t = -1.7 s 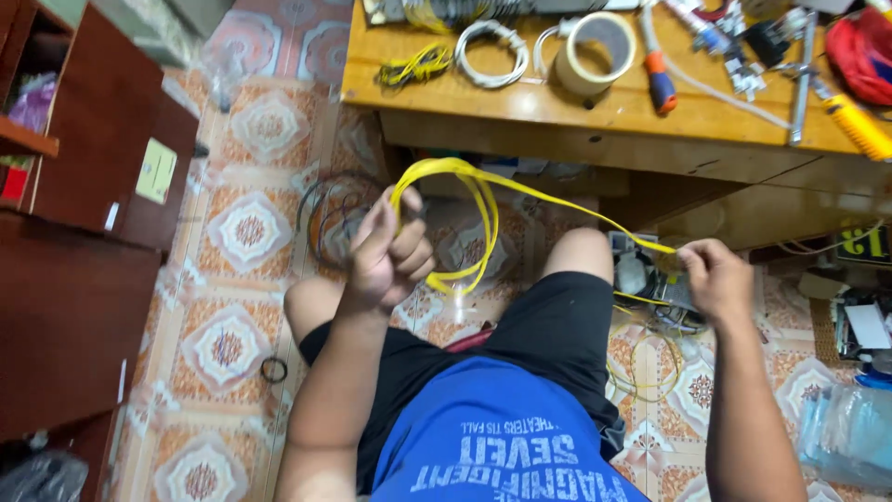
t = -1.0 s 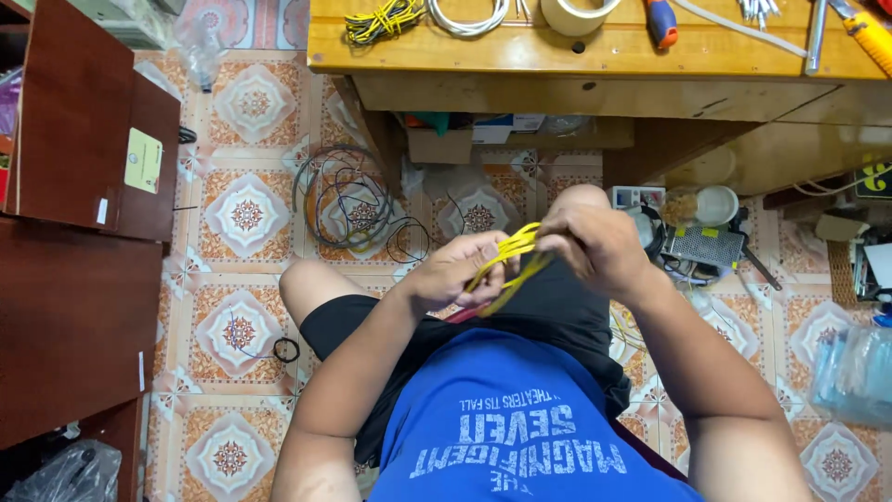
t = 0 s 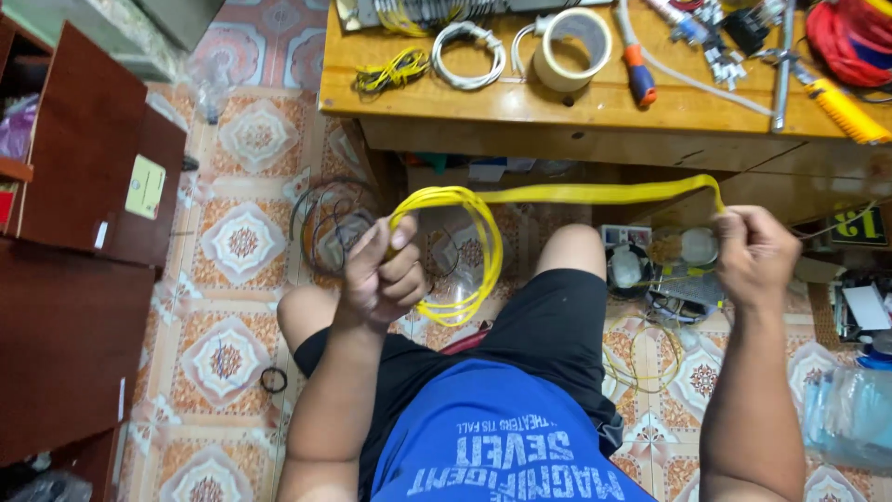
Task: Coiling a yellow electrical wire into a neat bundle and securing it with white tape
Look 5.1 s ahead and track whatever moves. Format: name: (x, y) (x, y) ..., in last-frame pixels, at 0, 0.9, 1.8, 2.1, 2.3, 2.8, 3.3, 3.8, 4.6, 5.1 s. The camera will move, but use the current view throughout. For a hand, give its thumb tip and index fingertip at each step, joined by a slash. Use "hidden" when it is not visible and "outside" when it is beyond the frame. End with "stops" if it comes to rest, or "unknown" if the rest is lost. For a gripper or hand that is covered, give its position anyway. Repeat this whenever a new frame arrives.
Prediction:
long yellow wire coil: (449, 254) (512, 288) (458, 236) (518, 291) (524, 315) (413, 226) (464, 247) (501, 292) (459, 265) (433, 229)
left hand: (382, 223)/(397, 246) (500, 301)/(501, 320) (428, 217)/(439, 240) (511, 288)/(511, 319) (509, 294)/(500, 329) (321, 205)/(330, 233) (462, 242)/(467, 273) (457, 259)/(461, 288) (376, 235)/(386, 259) (397, 227)/(418, 244)
right hand: (727, 211)/(717, 219) (519, 313)/(523, 274) (548, 347)/(565, 350) (527, 322)/(544, 309) (545, 294)/(564, 270) (713, 216)/(713, 219) (541, 349)/(560, 355) (523, 304)/(521, 291) (639, 232)/(631, 228) (538, 346)/(541, 345)

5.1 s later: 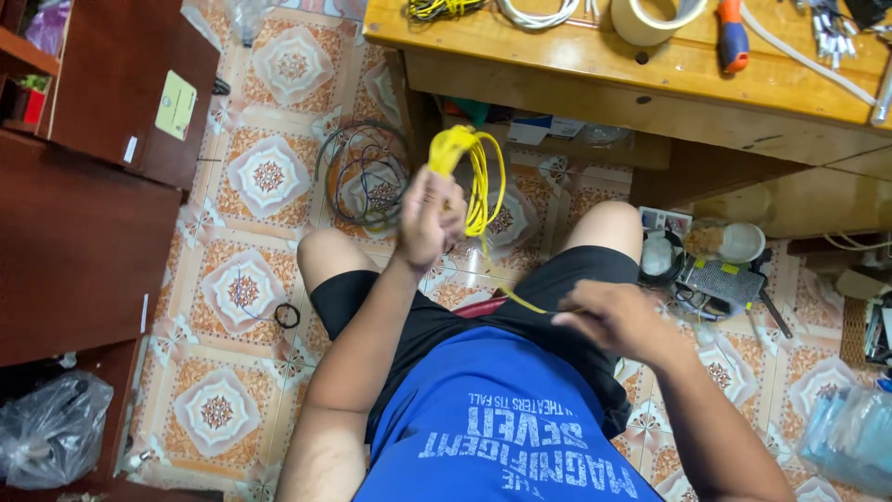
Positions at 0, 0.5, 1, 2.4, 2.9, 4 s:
long yellow wire coil: (467, 181) (547, 315) (456, 187) (544, 256) (448, 205) (488, 251)
left hand: (430, 174)/(449, 194) (513, 273)/(506, 300) (370, 170)/(391, 195) (480, 206)/(483, 234) (356, 172)/(366, 199) (407, 210)/(422, 239)
right hand: (558, 317)/(561, 316) (576, 247)/(586, 239) (669, 246)/(667, 244) (574, 251)/(597, 233) (742, 229)/(746, 225) (675, 215)/(665, 206)

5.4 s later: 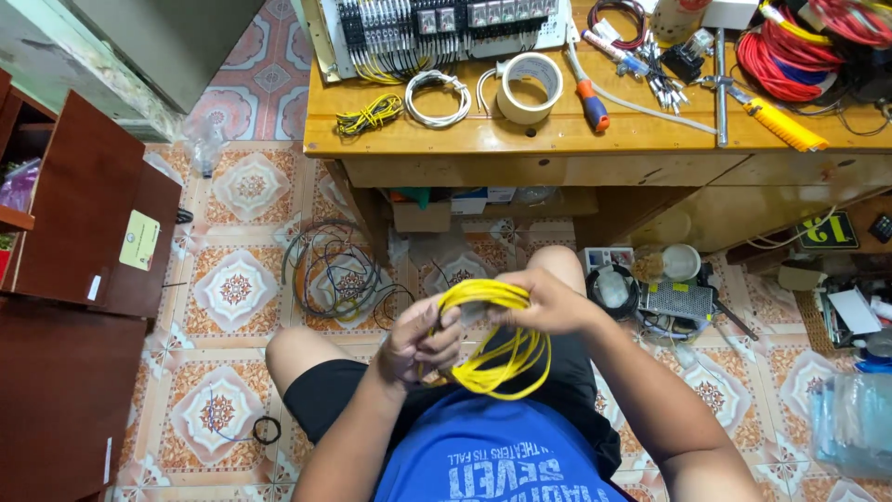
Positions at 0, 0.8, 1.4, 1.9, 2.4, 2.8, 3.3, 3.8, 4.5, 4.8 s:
long yellow wire coil: (493, 336) (500, 312) (499, 272) (489, 299) (462, 296) (409, 258) (452, 276) (481, 338) (473, 305) (467, 308)
left hand: (435, 303)/(444, 322) (451, 267)/(477, 281) (423, 254)/(454, 270) (431, 277)/(440, 306) (391, 271)/(400, 307) (329, 258)/(352, 281) (424, 279)/(443, 302) (451, 330)/(459, 327) (436, 279)/(442, 309) (420, 276)/(418, 300)
right hand: (486, 324)/(486, 314) (531, 228)/(530, 222) (535, 257)/(537, 258) (511, 279)/(510, 247) (593, 222)/(589, 219) (642, 275)/(641, 274) (506, 346)/(519, 353) (494, 336)/(490, 322) (543, 279)/(537, 264) (610, 248)/(607, 247)

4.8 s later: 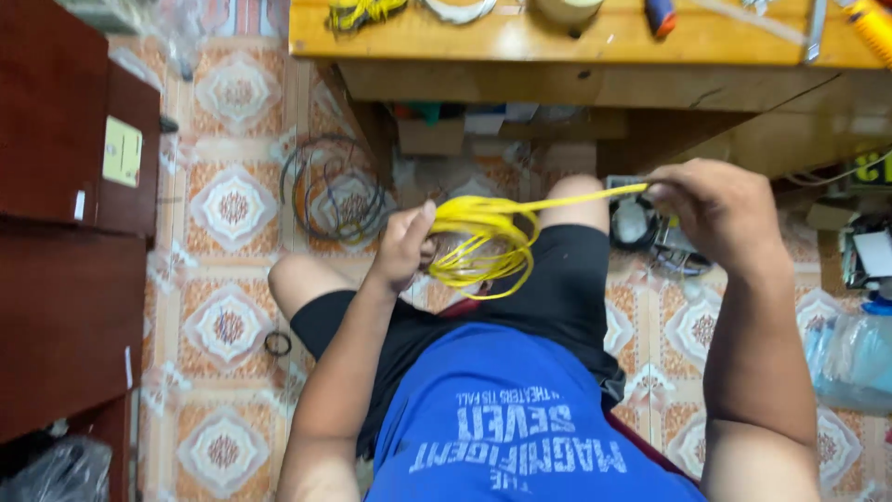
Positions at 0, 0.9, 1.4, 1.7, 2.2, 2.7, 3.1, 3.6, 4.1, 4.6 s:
long yellow wire coil: (482, 245) (471, 194) (483, 187) (485, 193) (488, 176) (513, 186) (519, 179) (545, 237) (558, 213) (542, 231)
left hand: (430, 208)/(428, 234) (388, 212)/(423, 223) (402, 209)/(436, 221) (411, 212)/(442, 225) (461, 221)/(480, 209) (493, 262)/(478, 208) (466, 253)/(443, 206) (547, 225)/(554, 138) (543, 173)/(553, 183) (540, 194)/(523, 227)
right hand: (655, 185)/(651, 183) (507, 241)/(509, 237) (503, 248)/(499, 238) (515, 234)/(521, 222) (532, 193)/(528, 174) (530, 196)/(536, 167) (582, 144)/(572, 112) (550, 188)/(517, 176) (554, 188)/(563, 159) (555, 221)/(563, 206)

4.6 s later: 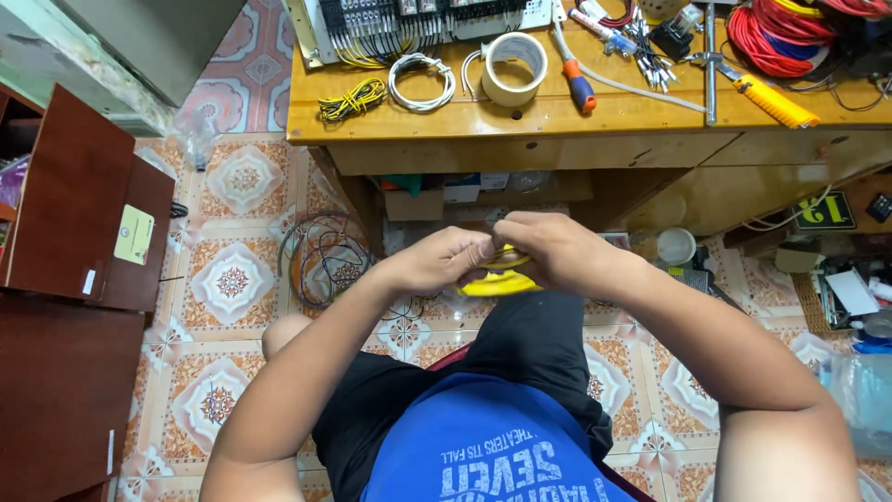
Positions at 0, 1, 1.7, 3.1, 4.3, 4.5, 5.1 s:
long yellow wire coil: (502, 273) (528, 256) (519, 258) (490, 294) (461, 288) (470, 322) (478, 313)
left hand: (495, 241)/(486, 271) (493, 195)/(499, 237) (507, 220)/(519, 231) (469, 271)/(469, 265) (427, 274)/(433, 285) (439, 300)/(443, 311) (458, 318)/(456, 307)
right hand: (513, 265)/(517, 250) (567, 183)/(518, 164) (532, 240)/(519, 188) (469, 263)/(472, 254) (529, 98)/(539, 87) (536, 86)/(547, 77) (463, 316)/(468, 302)

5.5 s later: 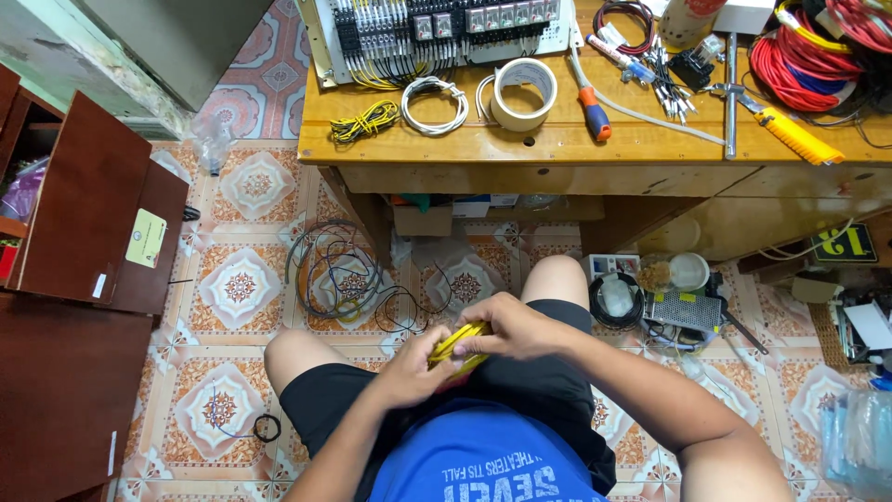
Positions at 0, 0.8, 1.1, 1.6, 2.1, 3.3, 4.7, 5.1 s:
long yellow wire coil: (461, 349) (447, 342) (425, 316) (428, 266) (424, 277) (401, 284) (442, 249) (452, 241)
roll of white tape: (523, 95) (523, 95) (528, 94) (479, 307) (467, 325) (455, 314) (474, 294) (470, 291)
left hand: (458, 356)/(455, 348) (423, 333)/(428, 352) (422, 333)/(421, 336) (454, 320)/(438, 311) (461, 367)/(446, 337) (456, 345)/(438, 335) (480, 288)/(449, 293) (477, 292)/(456, 285)
right hand: (457, 351)/(464, 344) (525, 167)/(535, 133) (539, 126)/(540, 107) (514, 326)/(511, 308) (505, 321)/(466, 260) (504, 273)/(494, 252) (521, 259)/(516, 253) (534, 238)/(513, 231)

